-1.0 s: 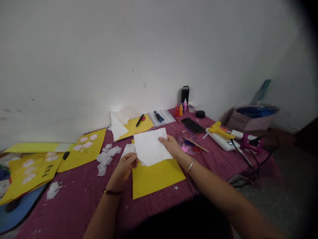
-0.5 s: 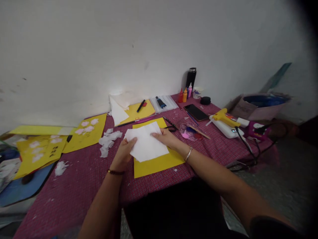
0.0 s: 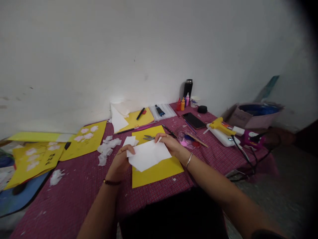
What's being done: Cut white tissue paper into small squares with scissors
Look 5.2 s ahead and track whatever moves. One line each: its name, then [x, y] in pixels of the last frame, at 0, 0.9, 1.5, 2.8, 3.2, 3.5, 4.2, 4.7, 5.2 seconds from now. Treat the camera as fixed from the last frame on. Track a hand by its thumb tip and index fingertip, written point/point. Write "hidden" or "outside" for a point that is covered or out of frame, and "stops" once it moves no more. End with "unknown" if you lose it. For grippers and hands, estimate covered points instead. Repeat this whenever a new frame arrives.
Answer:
white tissue sheet: [149, 154] [151, 151] [154, 144] [146, 161] [143, 159] [145, 160] [148, 161] [143, 158] [136, 156]
left hand: [134, 151]/[133, 154] [138, 152]/[138, 144] [144, 157]/[141, 158] [140, 150]/[139, 147] [133, 150]/[136, 145] [138, 150]/[142, 145] [147, 152]/[147, 150] [135, 147]/[134, 151] [128, 144]/[126, 147]
right hand: [156, 143]/[156, 143] [158, 142]/[158, 139] [158, 132]/[158, 131] [152, 144]/[154, 147] [153, 145]/[153, 146] [148, 151]/[149, 152] [145, 152]/[147, 153] [145, 154]/[150, 154] [149, 146]/[146, 143]

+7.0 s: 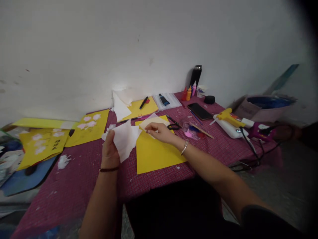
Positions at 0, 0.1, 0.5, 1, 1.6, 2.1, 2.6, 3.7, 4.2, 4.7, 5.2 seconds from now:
white tissue sheet: hidden [128, 141] [139, 144] [139, 149] [142, 148] [141, 147] [143, 150] [143, 153] stops
right hand: [148, 132]/[146, 133] [145, 137]/[145, 139] [144, 140]/[145, 140] [142, 145]/[145, 141] [147, 137]/[148, 143] [146, 139]/[146, 143] [148, 141]/[146, 140] [146, 145]/[147, 144] stops

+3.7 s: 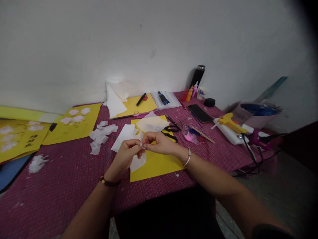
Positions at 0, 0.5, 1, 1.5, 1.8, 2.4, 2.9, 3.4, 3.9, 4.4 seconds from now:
white tissue sheet: [139, 157] [138, 157] [138, 158] [138, 157] [138, 157] [137, 159] [141, 156] [143, 135] [135, 126] [151, 134]
left hand: [143, 148]/[143, 151] [143, 149]/[143, 152] [142, 150]/[143, 153] [143, 150]/[144, 151] [144, 146]/[145, 151] [145, 147]/[146, 151] [146, 143]/[147, 147] [126, 137]/[126, 137] [107, 135]/[105, 136] [115, 127]/[127, 127]
right hand: [143, 147]/[145, 146] [143, 149]/[144, 147] [144, 150]/[144, 147] [144, 148]/[145, 145] [144, 148]/[145, 145] [143, 147]/[146, 145] [143, 142]/[147, 140] [158, 120]/[160, 122] [166, 114]/[167, 115] [165, 115]/[166, 117]

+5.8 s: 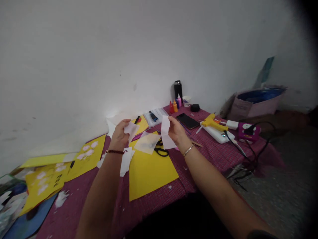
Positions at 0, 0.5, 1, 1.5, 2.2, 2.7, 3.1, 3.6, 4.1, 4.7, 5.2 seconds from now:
white tissue sheet: [167, 133] [154, 135] [144, 162] [143, 171] [143, 167] [145, 165] [144, 165] [146, 155] [145, 140] [145, 157] [144, 148]
thin white tissue ply: [131, 131] [139, 139] stops
left hand: [128, 124]/[129, 121] [135, 140]/[134, 135] [140, 153]/[141, 156] [142, 160]/[143, 163] [141, 161]/[143, 162] [142, 163]/[144, 162] [141, 158]/[143, 160] [137, 155]/[140, 156] [132, 154]/[132, 154] [133, 151]/[138, 152] [137, 152]/[139, 153]
right hand: [167, 116]/[168, 118] [159, 123]/[159, 124] [137, 148]/[141, 151] [136, 156]/[141, 157] [139, 159]/[139, 158] [141, 160]/[137, 156] [138, 158]/[139, 155] [143, 143]/[147, 143] [158, 125]/[160, 127] [143, 143]/[147, 141] [163, 121]/[164, 122]

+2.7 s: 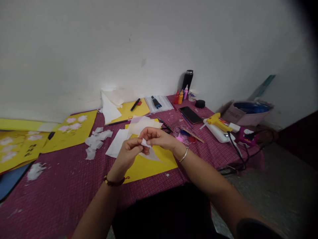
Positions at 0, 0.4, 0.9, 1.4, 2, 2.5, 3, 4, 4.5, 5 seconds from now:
white tissue sheet: [149, 151] [148, 151] [149, 140] [149, 125] [147, 142] [146, 132] [138, 140] [138, 143] [147, 162] [149, 163]
thin white tissue ply: hidden hidden hidden hidden hidden hidden [177, 110] [168, 130] stops
left hand: [145, 148]/[148, 147] [144, 143]/[146, 144] [139, 139]/[141, 140] [132, 136]/[132, 136] [135, 133]/[138, 135] [138, 136]/[139, 137] [129, 134]/[130, 133] [126, 145]/[124, 142] unknown
right hand: [146, 145]/[141, 140] [144, 142]/[143, 139] [148, 126]/[152, 128] [166, 112]/[167, 114] [150, 126]/[153, 126] [172, 107]/[172, 109] [190, 101]/[185, 106] [152, 140]/[152, 122] [163, 158]/[162, 143] [171, 164]/[164, 162]

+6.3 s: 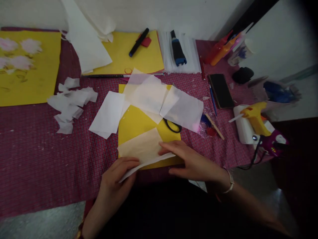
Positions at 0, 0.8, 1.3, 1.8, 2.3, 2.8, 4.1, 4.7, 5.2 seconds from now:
white tissue sheet: [144, 151] [141, 146] [140, 147] [140, 146] [139, 143] [147, 143] [104, 114] hidden hidden
black-handled scissors: [171, 123] [171, 123] [171, 123] [171, 123] [171, 123] [171, 123] [171, 123] [172, 122] [197, 120]
left hand: [134, 170]/[140, 165] [125, 155]/[121, 142] [126, 154]/[122, 141] [123, 154]/[118, 141] [131, 162]/[140, 151] [140, 142]/[137, 145] [108, 119]/[106, 110] unknown
right hand: [169, 169]/[158, 145] [159, 141]/[154, 128] [158, 139]/[154, 126] [159, 138]/[154, 125] [157, 139]/[153, 126] [157, 140]/[149, 133] [182, 127]/[177, 119] [174, 125]/[177, 123] [228, 125]/[220, 143]

